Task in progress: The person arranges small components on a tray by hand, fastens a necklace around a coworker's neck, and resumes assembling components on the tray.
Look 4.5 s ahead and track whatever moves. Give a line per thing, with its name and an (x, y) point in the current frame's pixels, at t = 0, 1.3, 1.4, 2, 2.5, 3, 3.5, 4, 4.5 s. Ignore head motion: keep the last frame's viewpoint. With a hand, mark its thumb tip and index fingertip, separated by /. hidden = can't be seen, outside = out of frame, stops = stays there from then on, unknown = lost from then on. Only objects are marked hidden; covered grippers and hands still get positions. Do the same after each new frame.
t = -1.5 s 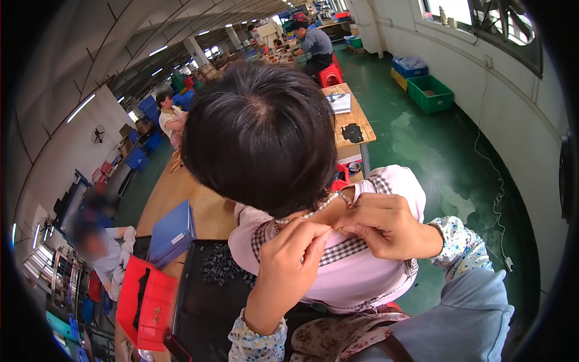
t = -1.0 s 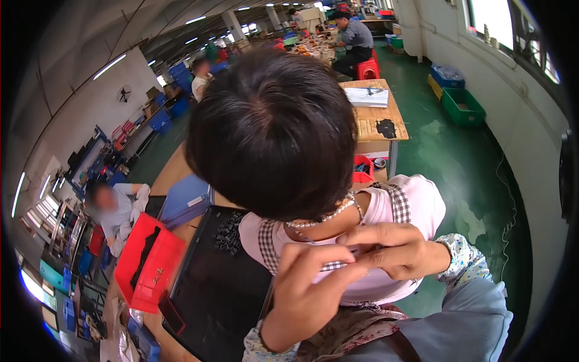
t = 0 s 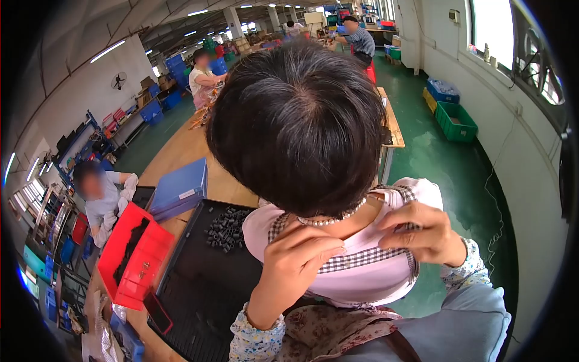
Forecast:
thin gold chain necklace with beads: (376, 238) (346, 243) (345, 244) (345, 243) (342, 244) (339, 241) (343, 240) (362, 234) (351, 233)
left hand: (337, 249)/(341, 239) (337, 244)/(332, 236) (335, 244)/(331, 236) (336, 243)/(335, 236) (332, 242)/(332, 236) (333, 240)/(332, 233) (332, 236)/(326, 229) (296, 231)/(295, 228) (341, 231)/(344, 222)
right hand: (398, 241)/(383, 241) (364, 245)/(351, 235) (363, 244)/(350, 235) (368, 246)/(351, 235) (368, 247)/(350, 238) (366, 247)/(349, 240) (367, 243)/(351, 235) (378, 230)/(368, 227) (367, 235)/(361, 225)

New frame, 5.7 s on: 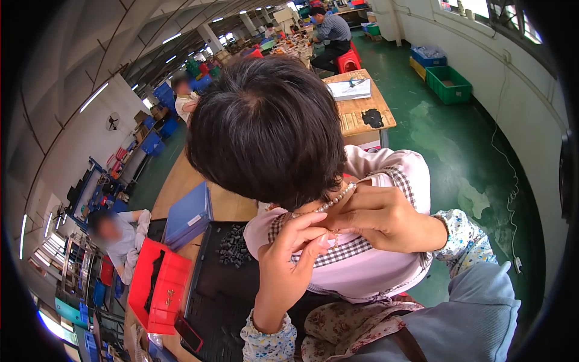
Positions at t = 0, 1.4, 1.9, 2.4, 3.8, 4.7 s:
left hand: (321, 236)/(319, 216) (326, 229)/(307, 196) (325, 229)/(306, 198) (324, 229)/(302, 197) (322, 226)/(300, 197) (322, 231)/(314, 220)
right hand: (354, 228)/(337, 225) (361, 234)/(349, 224) (361, 228)/(342, 218) (361, 233)/(342, 222) (352, 236)/(345, 221) (353, 234)/(354, 221)

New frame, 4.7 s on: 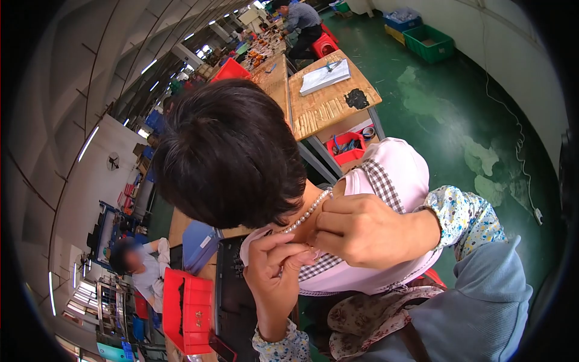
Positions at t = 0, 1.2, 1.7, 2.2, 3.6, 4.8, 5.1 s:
left hand: (300, 250)/(291, 240) (303, 235)/(284, 222) (300, 242)/(282, 228) (305, 249)/(299, 241) (301, 255)/(272, 238) (295, 249)/(264, 226) (297, 248)/(265, 226)
right hand: (331, 249)/(330, 236) (326, 235)/(316, 230) (327, 249)/(315, 242) (327, 245)/(312, 245) (337, 244)/(310, 243) (335, 248)/(309, 241) (335, 250)/(310, 240)

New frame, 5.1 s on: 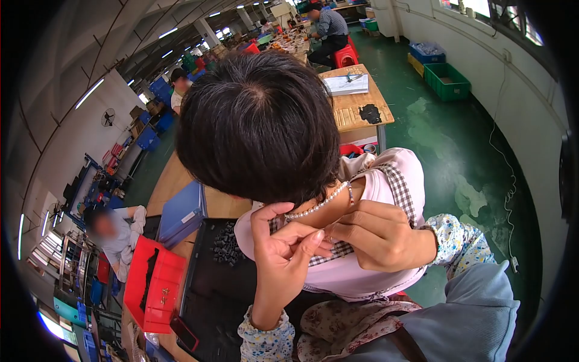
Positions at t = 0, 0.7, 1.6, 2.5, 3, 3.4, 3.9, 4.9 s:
thin gold chain necklace with beads: (327, 232) (327, 233) (327, 230) (327, 232) (332, 241) (340, 238) (347, 229) (332, 222)
left hand: (317, 232)/(288, 204) (319, 233)/(290, 210) (319, 226)/(290, 205) (317, 236)/(300, 214) (304, 228)/(286, 209) (320, 233)/(312, 217) (320, 234)/(318, 232) (320, 223)/(317, 217)
right hand: (353, 240)/(336, 226) (355, 238)/(335, 224) (355, 240)/(336, 227) (352, 239)/(342, 226) (343, 247)/(337, 244) (352, 239)/(345, 239) (357, 224)/(352, 224) (341, 225)/(336, 216)

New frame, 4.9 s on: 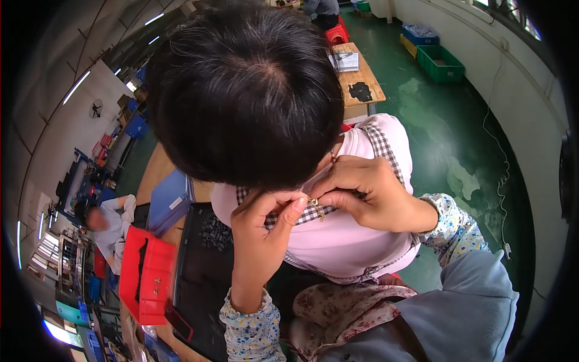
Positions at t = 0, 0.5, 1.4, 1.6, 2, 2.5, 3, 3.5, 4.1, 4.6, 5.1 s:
thin gold chain necklace with beads: (313, 202) (303, 195) (308, 202) (309, 203) (310, 197) (312, 198) (311, 198) (310, 196) (310, 198) (305, 198) (303, 202)
left hand: (300, 203)/(297, 197) (291, 193)/(289, 189) (300, 205)/(299, 200) (303, 204)/(303, 202) (303, 201)/(304, 199) (300, 195)/(301, 195) (300, 194)/(301, 195) (299, 193)/(299, 193) (302, 200)/(301, 201) (298, 198)/(299, 201) (295, 202)/(297, 206)
right hand: (323, 205)/(317, 195) (313, 199)/(308, 189) (331, 197)/(316, 189) (334, 201)/(318, 195) (331, 198)/(316, 188) (334, 196)/(318, 189) (338, 200)/(318, 190) (320, 196)/(315, 175) (334, 204)/(314, 190) (321, 201)/(315, 187) (316, 205)/(312, 193)

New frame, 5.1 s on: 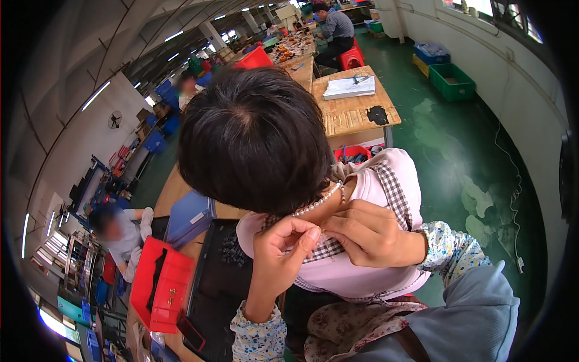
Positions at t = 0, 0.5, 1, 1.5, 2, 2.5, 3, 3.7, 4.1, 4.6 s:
thin gold chain necklace with beads: (322, 230) (320, 235) (321, 237) (319, 238) stops
left hand: (316, 230)/(317, 233) (311, 232)/(313, 233) (313, 236)/(315, 237) (311, 237)/(314, 237) (312, 238)/(315, 239) (308, 238)/(313, 236) (309, 237)/(313, 236) (308, 241)/(312, 239) stops
right hand: (333, 233)/(331, 223) (336, 234)/(328, 228) (338, 235)/(330, 229) (337, 237)/(330, 232) (335, 238)/(328, 233) (341, 239)/(328, 231) (337, 237)/(326, 231) (347, 238)/(331, 229) (341, 240)/(325, 233) (338, 240)/(326, 235)

